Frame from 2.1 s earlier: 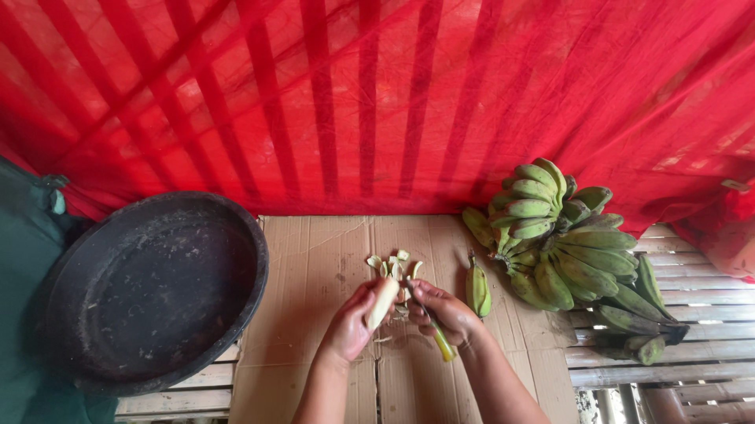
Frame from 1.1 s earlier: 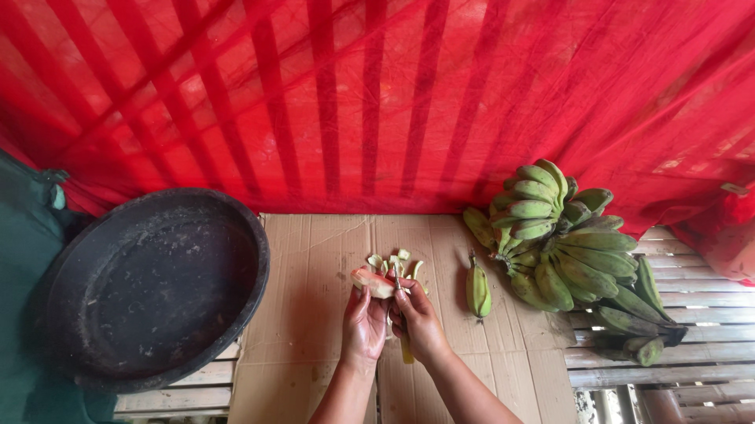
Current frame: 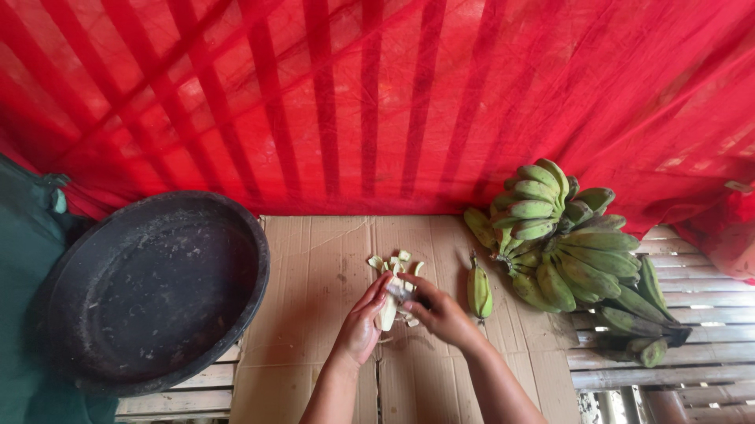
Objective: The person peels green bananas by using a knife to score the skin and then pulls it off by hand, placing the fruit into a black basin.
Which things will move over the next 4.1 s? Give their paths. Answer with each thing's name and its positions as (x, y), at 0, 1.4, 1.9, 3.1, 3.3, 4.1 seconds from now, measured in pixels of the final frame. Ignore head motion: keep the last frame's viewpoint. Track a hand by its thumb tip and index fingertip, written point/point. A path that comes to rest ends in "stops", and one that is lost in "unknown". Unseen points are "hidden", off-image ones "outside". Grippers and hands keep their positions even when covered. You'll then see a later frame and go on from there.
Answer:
knife with yellow handle: (412, 297) (401, 312) (414, 282) (403, 297) (417, 289) (395, 321)
right hand: (403, 306)/(400, 275) (393, 325)/(397, 275) (408, 288)/(409, 260) (392, 304)/(399, 265) (409, 295)/(410, 264) (385, 334)/(398, 276)

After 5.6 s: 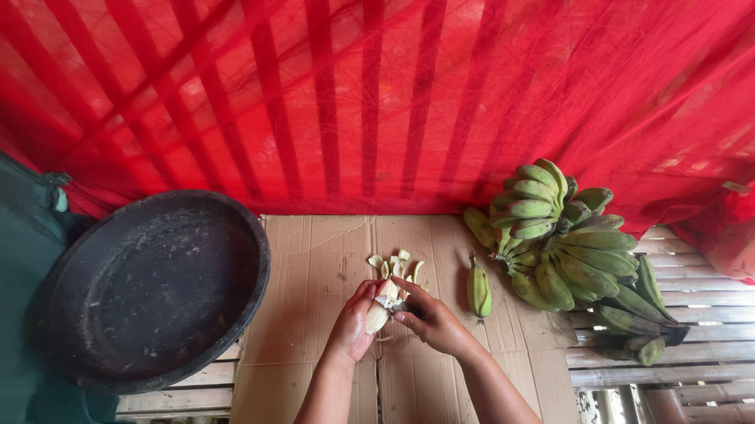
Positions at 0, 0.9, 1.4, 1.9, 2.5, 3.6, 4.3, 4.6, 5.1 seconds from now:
peeled pale banana: (381, 306) (382, 308) (366, 291) (368, 292) (376, 304) (370, 305) (369, 312) stops
knife with yellow handle: (402, 307) (408, 299) (389, 325) (393, 321) (407, 297) (392, 315) (399, 314) (411, 297) (405, 299)
left hand: (370, 286)/(384, 284) (371, 287)/(386, 285) (354, 280)/(365, 268) (363, 284)/(368, 269) (366, 283)/(386, 274) (362, 285)/(384, 278) (373, 286)/(386, 289) stops
right hand: (394, 318)/(393, 277) (404, 306)/(399, 277) (378, 338)/(382, 291) (381, 332)/(383, 288) (396, 306)/(410, 265) (382, 327)/(390, 277) (392, 327)/(396, 284) (402, 299)/(397, 281) (395, 305)/(392, 283)

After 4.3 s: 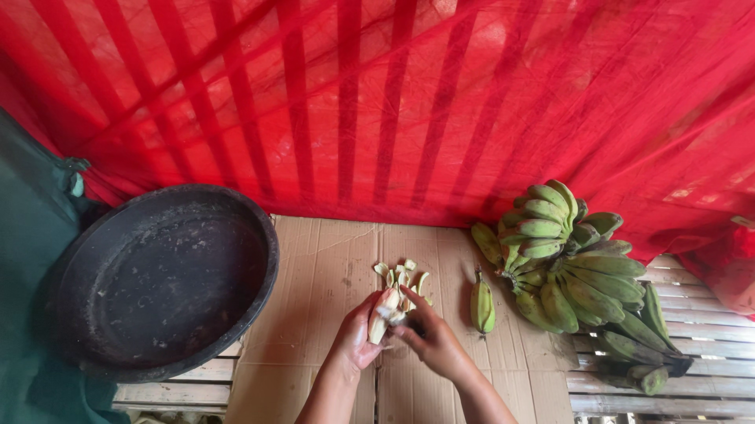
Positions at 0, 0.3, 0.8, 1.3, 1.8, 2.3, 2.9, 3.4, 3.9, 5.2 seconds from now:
peeled pale banana: (383, 316) (382, 316) (374, 319) (292, 277) (208, 236) stops
single green banana: (483, 305) (483, 305) (483, 305) (480, 295) (434, 280) (382, 289) (371, 310) (390, 309) (362, 277) (386, 286)
knife with yellow handle: (405, 320) (418, 305) (411, 306) (478, 292) (449, 316) (423, 314) (416, 324) (435, 325) (426, 311) (401, 299)
left hand: (380, 291)/(393, 295) (376, 289)/(395, 293) (375, 294)/(391, 292) (290, 257)/(297, 252) (372, 273)/(370, 264) (391, 296)/(388, 282) (386, 315)/(388, 308) (396, 324)/(399, 293) (350, 271)/(354, 262) (367, 281)/(383, 274)
right hand: (397, 333)/(404, 291) (408, 306)/(404, 288) (401, 311)/(399, 289) (462, 307)/(495, 282) (428, 297)/(436, 292) (410, 299)/(402, 284) (400, 314)/(395, 300) (421, 296)/(418, 300) (412, 273)/(419, 265) (396, 296)/(404, 275)

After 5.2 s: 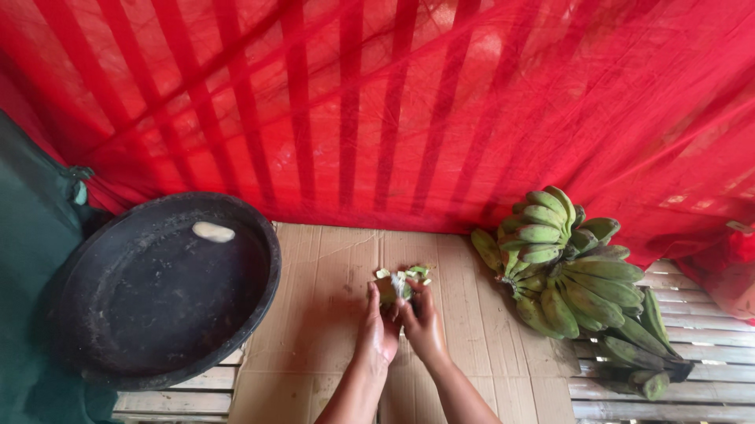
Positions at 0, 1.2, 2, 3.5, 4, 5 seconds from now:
knife with yellow handle: (403, 304) (408, 332) (417, 339) stops
left hand: (369, 286)/(385, 279) (367, 278)/(380, 269) (366, 279)/(382, 272) (387, 282)/(392, 273) (389, 285)/(393, 272) (386, 292)/(388, 280)
right hand: (398, 301)/(406, 281) (400, 306)/(395, 285) (402, 314)/(396, 297) (411, 309)/(404, 294) (413, 309)/(404, 297) (411, 308)/(402, 290)

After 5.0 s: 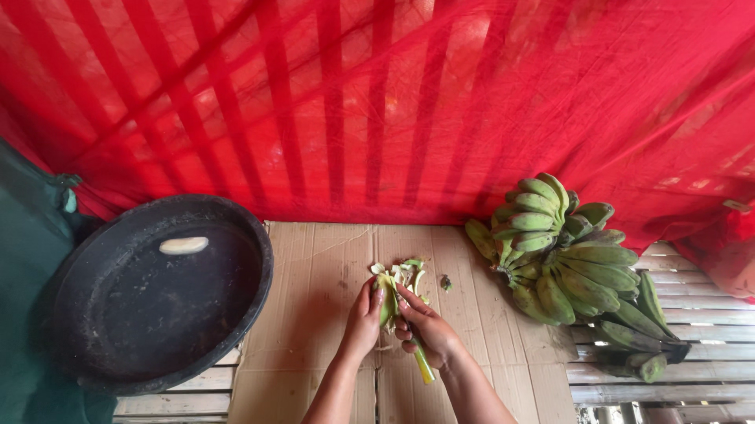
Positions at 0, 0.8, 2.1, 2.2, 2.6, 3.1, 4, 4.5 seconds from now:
single green banana: (386, 299) (384, 299) (374, 286) (373, 288) (378, 292) (382, 298) (383, 295) (376, 299)
left hand: (379, 289)/(382, 277) (387, 308)/(375, 283) (359, 278)/(367, 267) (363, 279)/(366, 266) (369, 280)/(375, 268) (375, 292)/(377, 276) (390, 304)/(383, 281) (357, 292)/(370, 272)
right hand: (404, 305)/(395, 286) (406, 298)/(396, 291) (392, 313)/(388, 291) (392, 308)/(389, 291) (394, 315)/(391, 288) (407, 307)/(396, 296) (402, 304)/(396, 288) (412, 298)/(405, 300)

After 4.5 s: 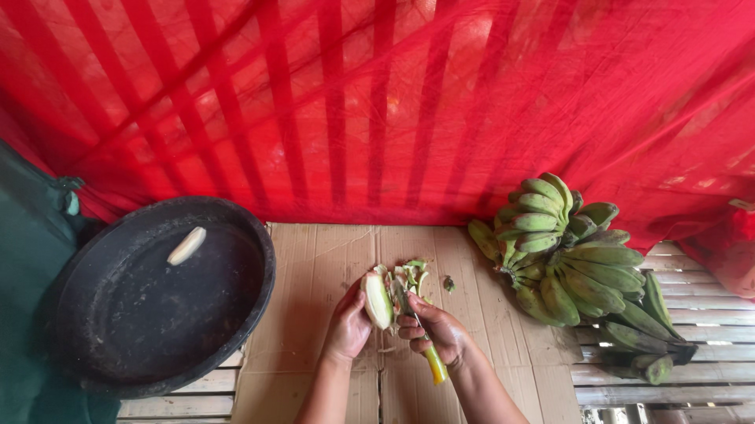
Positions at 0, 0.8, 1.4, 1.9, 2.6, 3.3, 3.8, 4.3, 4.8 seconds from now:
knife with yellow handle: (421, 333) (392, 322) (407, 338) (416, 335) (434, 341) (416, 326) (410, 319) (427, 328) (400, 325)
left hand: (359, 293)/(372, 273) (354, 281)/(362, 267) (363, 283)/(368, 264) (392, 297)/(376, 271) (374, 294)/(390, 284) (381, 293)/(379, 274) (393, 297)/(387, 279) (379, 296)/(380, 278) (371, 289)/(369, 272)
right hand: (414, 300)/(407, 301) (383, 327)/(384, 292) (393, 321)/(391, 288) (405, 307)/(401, 290) (420, 316)/(405, 306) (403, 292)/(398, 270) (400, 298)/(397, 278) (414, 294)/(403, 288) (392, 332)/(396, 293)

